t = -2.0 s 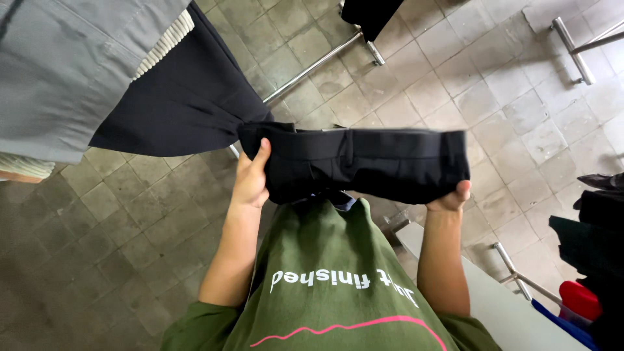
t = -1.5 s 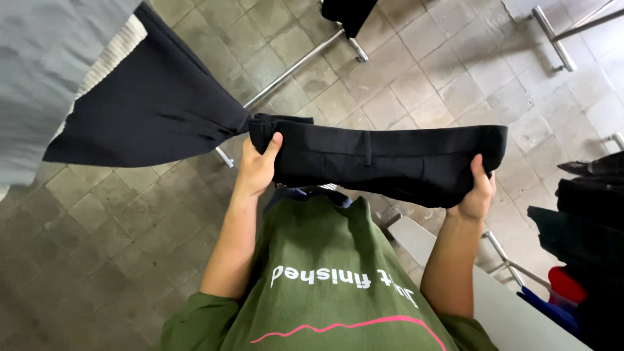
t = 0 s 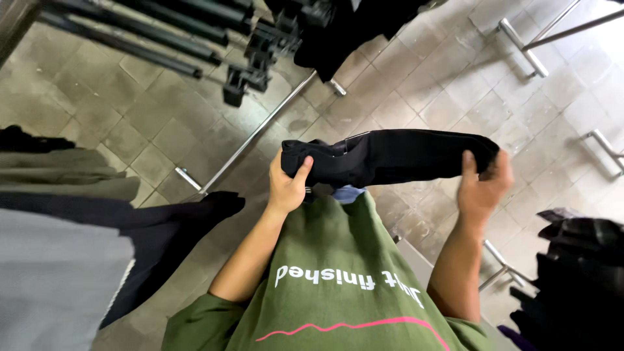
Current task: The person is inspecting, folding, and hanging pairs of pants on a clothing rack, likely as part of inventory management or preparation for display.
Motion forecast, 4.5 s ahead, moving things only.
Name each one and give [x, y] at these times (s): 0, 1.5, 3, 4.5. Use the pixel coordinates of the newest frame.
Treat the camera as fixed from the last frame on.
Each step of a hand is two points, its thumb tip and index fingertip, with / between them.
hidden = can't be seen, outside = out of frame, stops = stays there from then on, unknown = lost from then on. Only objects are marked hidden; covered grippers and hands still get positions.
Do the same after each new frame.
black trousers: [385, 158] [417, 78] [414, 89] [390, 88]
black clip hanger: hidden outside [487, 54] [447, 54]
left hand: [308, 157]/[304, 154] [392, 80]/[404, 67] [383, 47]/[383, 34] [378, 68]/[375, 57]
right hand: [470, 150]/[479, 160] outside [525, 67]/[519, 58] [411, 79]/[426, 56]

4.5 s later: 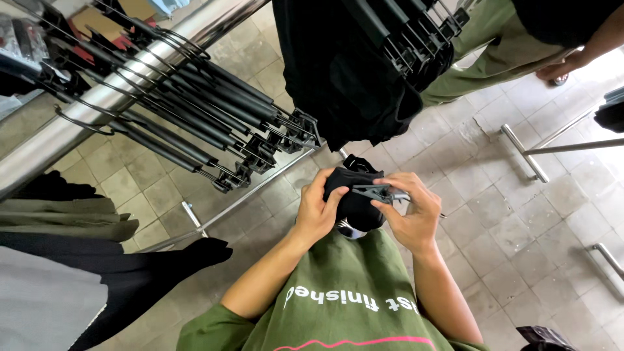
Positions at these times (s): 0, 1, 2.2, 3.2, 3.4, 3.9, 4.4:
black trousers: [355, 200] [338, 209] [352, 221] [380, 207] [379, 207] [379, 207] [370, 214]
black clip hanger: [388, 194] [383, 193] [387, 201] [384, 185] [384, 185] [375, 198] [373, 215]
left hand: [347, 183]/[347, 173] [342, 198]/[351, 192] [318, 191]/[310, 184] [303, 175]/[299, 180] [305, 176]/[301, 179] [345, 222]/[324, 223] [419, 231]/[418, 205]
right hand: [368, 200]/[382, 185] [366, 204]/[369, 190] [398, 226]/[402, 210] [449, 232]/[468, 211] [456, 209]/[464, 217] [432, 220]/[443, 228] [409, 236]/[419, 233]

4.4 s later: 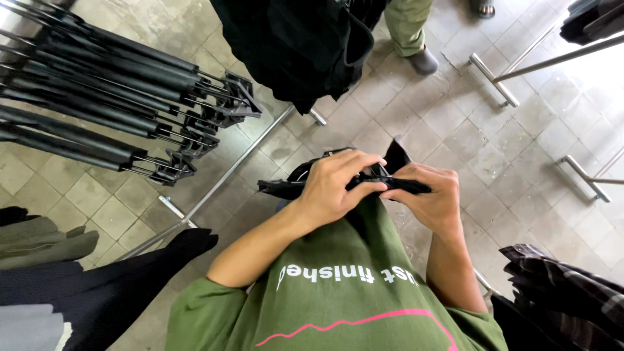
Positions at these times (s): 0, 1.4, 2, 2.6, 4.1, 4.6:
black trousers: [336, 175] [351, 174] [354, 162] [325, 139] outside [292, 46]
black clip hanger: [336, 177] [333, 155] [356, 139] [306, 85] outside outside
left hand: [388, 184]/[384, 157] [343, 208]/[327, 214] [274, 137]/[265, 127] [275, 105]/[266, 89] [356, 95]/[312, 20] [343, 110]/[304, 63]
right hand: [381, 191]/[391, 186] [396, 173]/[413, 173] [436, 170]/[438, 150] [370, 135]/[377, 133] outside outside

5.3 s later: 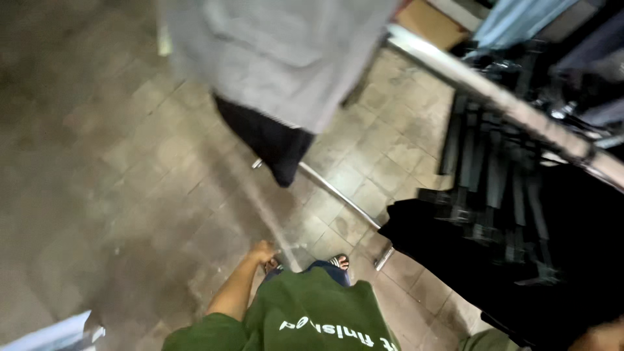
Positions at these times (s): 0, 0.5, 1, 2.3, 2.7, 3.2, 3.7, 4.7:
grey cargo shorts: [283, 54] [283, 54] [283, 54] [389, 7] [381, 1] outside [382, 12] [388, 18]
left hand: [284, 250]/[276, 243] [251, 269]/[251, 263] [258, 270]/[258, 270] [259, 5]/[264, 9] [255, 36]/outside outside outside outside
right hand: [569, 275]/[582, 257] [290, 260]/[290, 248] [309, 237]/[314, 237] [385, 50]/[437, 43] [379, 25]/[429, 21] [363, 33]/[403, 5] [429, 24]/[482, 14] [414, 102]/[474, 61]

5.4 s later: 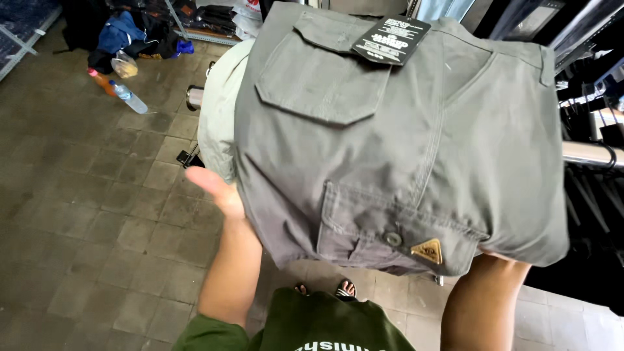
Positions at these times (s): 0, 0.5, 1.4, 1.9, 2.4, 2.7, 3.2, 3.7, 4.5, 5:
grey cargo shorts: [400, 146] [392, 141] [429, 263] [374, 298] [385, 295] [403, 302] [401, 279] [380, 279] [375, 292] [386, 299]
left hand: [216, 185]/[283, 133] [315, 262]/[350, 231] [328, 276]/[324, 259] [363, 294]/[358, 289] [391, 316]/[383, 299] [371, 297]/[378, 301] [380, 274]/[384, 282] [376, 290]/[368, 272] [374, 293]/[364, 306] [393, 303]/[381, 307]
right hand: [543, 193]/[514, 152] [492, 206]/[507, 177] [441, 283]/[446, 268] [376, 297]/[373, 294] [396, 307]/[403, 322] [426, 292]/[430, 305] [399, 303]/[411, 304] [399, 294]/[394, 292] [392, 296]/[391, 299] [400, 309]/[398, 308]

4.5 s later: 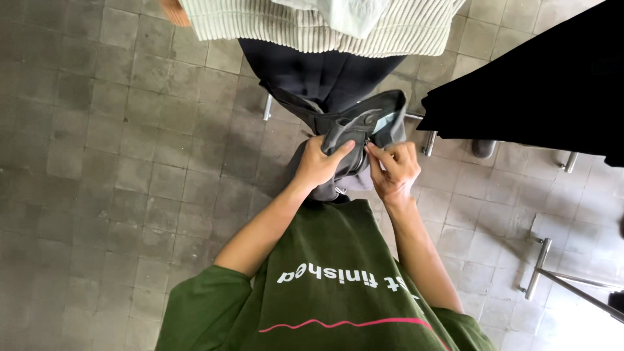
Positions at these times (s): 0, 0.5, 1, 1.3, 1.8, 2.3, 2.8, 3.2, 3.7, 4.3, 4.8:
grey cargo shorts: [353, 141] [364, 147] [374, 146] [374, 145] [372, 135] [375, 140] [375, 142] [386, 140] [387, 145] [376, 155] [371, 160]
left hand: [352, 144]/[340, 157] [371, 150]/[358, 156] [362, 140]/[355, 154] [369, 141]/[358, 147] [364, 153]/[355, 145] [367, 156]/[362, 158] [361, 149]/[355, 159] [354, 137]/[352, 143] [356, 165]/[353, 171] [312, 178]/[331, 154] [313, 188]/[301, 170]
right hand: [371, 145]/[370, 147] [378, 157]/[376, 156] [374, 163]/[372, 164] [362, 170]/[374, 168] [379, 166]/[385, 172] [381, 162]/[386, 158] [378, 169]/[376, 171] [368, 177]/[368, 184] [417, 191]/[408, 174] [443, 180]/[445, 176] [444, 196]/[458, 195]

